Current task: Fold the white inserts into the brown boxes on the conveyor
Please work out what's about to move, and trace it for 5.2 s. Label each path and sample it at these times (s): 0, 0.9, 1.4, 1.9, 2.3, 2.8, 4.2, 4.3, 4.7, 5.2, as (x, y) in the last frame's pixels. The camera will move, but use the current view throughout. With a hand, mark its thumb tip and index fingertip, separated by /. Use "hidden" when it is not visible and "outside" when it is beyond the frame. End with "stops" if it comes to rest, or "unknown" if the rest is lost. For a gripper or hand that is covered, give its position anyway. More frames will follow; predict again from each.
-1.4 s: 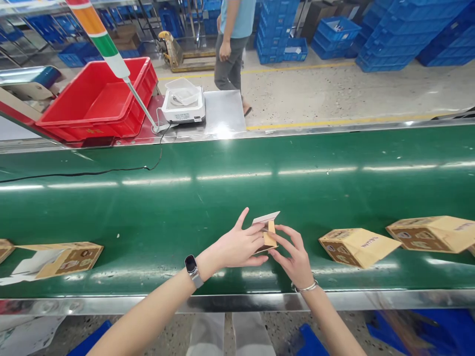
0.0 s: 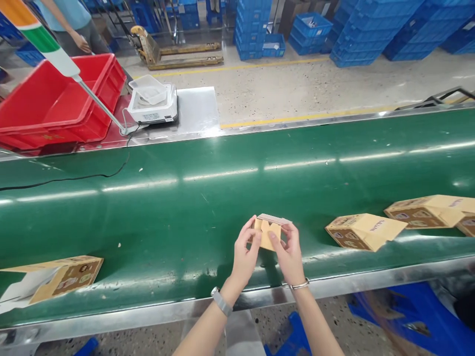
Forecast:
brown box with white insert: (268, 232) (293, 225) (304, 221) (305, 236) stops
brown box with white insert: (58, 280) (58, 280) (58, 280) (58, 280) (118, 279) (133, 287) (192, 271) (196, 270) (208, 266) (230, 262)
left hand: (259, 235)/(262, 231) (292, 227)/(286, 209) (308, 236)/(301, 220) (122, 319)/(102, 314) (147, 296)/(144, 278) (174, 289)/(171, 268) (211, 264)/(213, 250) (212, 258)/(216, 249) (228, 252)/(228, 246) (244, 246)/(246, 244)
right hand: (271, 233)/(278, 223) (293, 222)/(293, 217) (307, 241)/(309, 225) (247, 282)/(247, 259) (162, 293)/(156, 269) (181, 284)/(173, 278) (215, 258)/(223, 245) (220, 256)/(227, 245) (235, 251)/(234, 240) (245, 250)/(244, 239)

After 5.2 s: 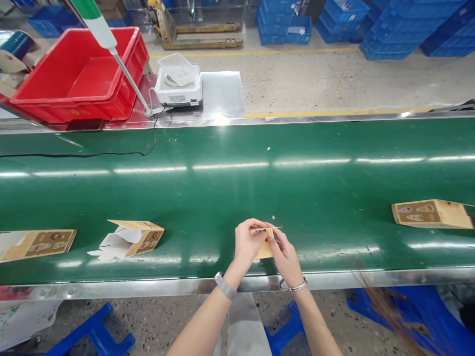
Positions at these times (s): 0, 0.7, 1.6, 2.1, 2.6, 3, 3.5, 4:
brown box with white insert: (263, 242) (288, 238) (319, 247) stops
brown box with white insert: (131, 240) (131, 240) (131, 240) (220, 226) (233, 231) (238, 231) (245, 234) (292, 247)
left hand: (267, 232)/(269, 230) (283, 234)/(274, 216) (297, 274)/(307, 256) (200, 252)/(199, 234) (220, 248)/(223, 237) (234, 229)/(230, 216) (253, 254)/(246, 217) (243, 260)/(244, 247)
right hand: (269, 236)/(264, 225) (289, 240)/(287, 222) (318, 265)/(330, 252) (209, 254)/(215, 232) (228, 246)/(224, 237) (239, 229)/(246, 217) (251, 237)/(261, 213) (269, 250)/(276, 235)

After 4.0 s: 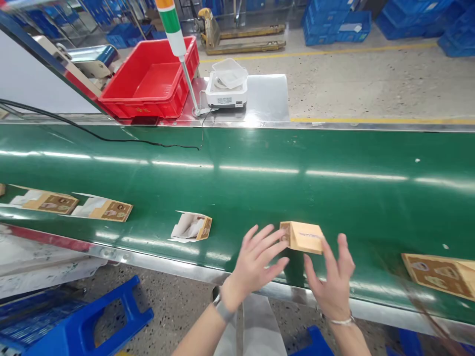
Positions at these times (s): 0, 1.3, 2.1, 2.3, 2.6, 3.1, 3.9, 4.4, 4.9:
brown box with white insert: (192, 226) (242, 235) (267, 238) (274, 238) (367, 244) stops
brown box with white insert: (105, 210) (105, 210) (105, 210) (105, 210) (105, 210) (168, 223) (197, 227) (220, 225) (236, 229)
left hand: (281, 260)/(285, 247) (235, 231)/(231, 223) (258, 253)/(258, 238) (265, 256)/(263, 243) (168, 240)/(126, 237) (195, 234)/(182, 223) (214, 240)/(198, 221) (222, 240)/(224, 228) (240, 241)/(241, 234)
right hand: (306, 257)/(320, 242) (240, 230)/(243, 222) (256, 255)/(257, 235) (267, 254)/(264, 236) (269, 262)/(266, 249) (215, 235)/(213, 220) (298, 258)/(321, 229) (231, 243)/(239, 219) (246, 240)/(246, 220)

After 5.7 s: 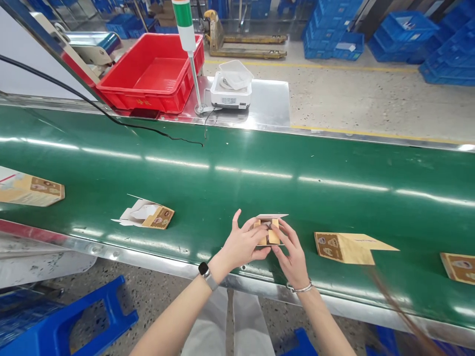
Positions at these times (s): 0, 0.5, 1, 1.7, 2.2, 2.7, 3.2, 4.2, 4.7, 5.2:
brown box with white insert: (268, 231) (285, 233) (301, 235) (327, 240) (335, 242) (474, 267) stops
brown box with white insert: (147, 215) (147, 215) (147, 215) (147, 215) (147, 215) (147, 215) (241, 227) (268, 236) (276, 238) (282, 239)
left hand: (269, 246)/(271, 234) (279, 233)/(270, 219) unknown
right hand: (272, 244)/(271, 227) (287, 236)/(292, 225) (293, 231)/(298, 227) (308, 254)/(311, 228) (326, 262)/(330, 243) (347, 270)/(359, 247) (240, 251)/(251, 228) (272, 233)/(277, 224) (282, 252)/(286, 228) (297, 254)/(300, 236)

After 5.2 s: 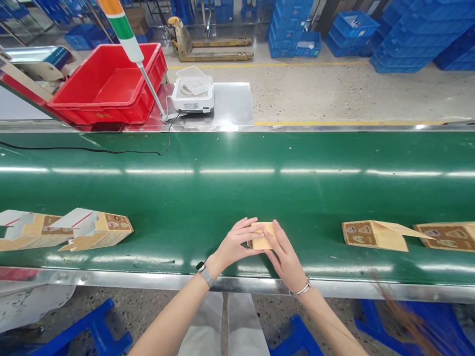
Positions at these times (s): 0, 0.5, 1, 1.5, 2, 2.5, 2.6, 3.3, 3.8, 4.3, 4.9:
brown box with white insert: (262, 235) (270, 234) (370, 241) stops
brown box with white insert: (96, 229) (96, 229) (96, 229) (158, 254) (178, 243) (201, 244) (207, 244) (234, 238) (258, 236) (275, 232) (295, 233)
left hand: (263, 253)/(265, 236) (276, 254)/(278, 234) (142, 262)/(113, 259) (198, 259)/(188, 229) (209, 253)/(213, 239) (221, 256)/(227, 240) (226, 257)/(229, 246) (235, 257)/(230, 240) (253, 246)/(254, 242) (264, 233)/(258, 221) (283, 231)/(277, 221)
right hand: (267, 248)/(265, 231) (261, 256)/(280, 230) (284, 254)/(286, 234) (214, 268)/(218, 238) (218, 256)/(219, 233) (234, 253)/(234, 234) (237, 254)/(239, 235) (251, 248)/(247, 235) (264, 244)/(260, 240) (270, 234)/(275, 224) (284, 232)/(289, 224)

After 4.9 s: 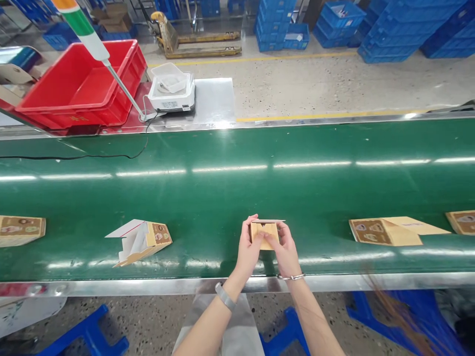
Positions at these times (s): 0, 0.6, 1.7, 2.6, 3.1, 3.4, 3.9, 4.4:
brown box with white insert: (264, 234) (286, 231) (309, 228) (291, 240) stops
brown box with white insert: (143, 240) (143, 240) (143, 240) (228, 234) (241, 236) (247, 238) (255, 236) (268, 234)
left hand: (263, 231)/(258, 220) (281, 225)/(275, 215) (306, 245)/(309, 228) (220, 252)/(224, 241) (234, 252)/(239, 244) (246, 256)/(250, 243) (252, 238)/(241, 218) (265, 230)/(262, 220)
right hand: (264, 231)/(271, 223) (279, 224)/(278, 216) (306, 244)/(310, 226) (234, 254)/(234, 234) (250, 249)/(247, 231) (254, 251)/(252, 233) (263, 239)/(267, 227) (271, 230)/(277, 220)

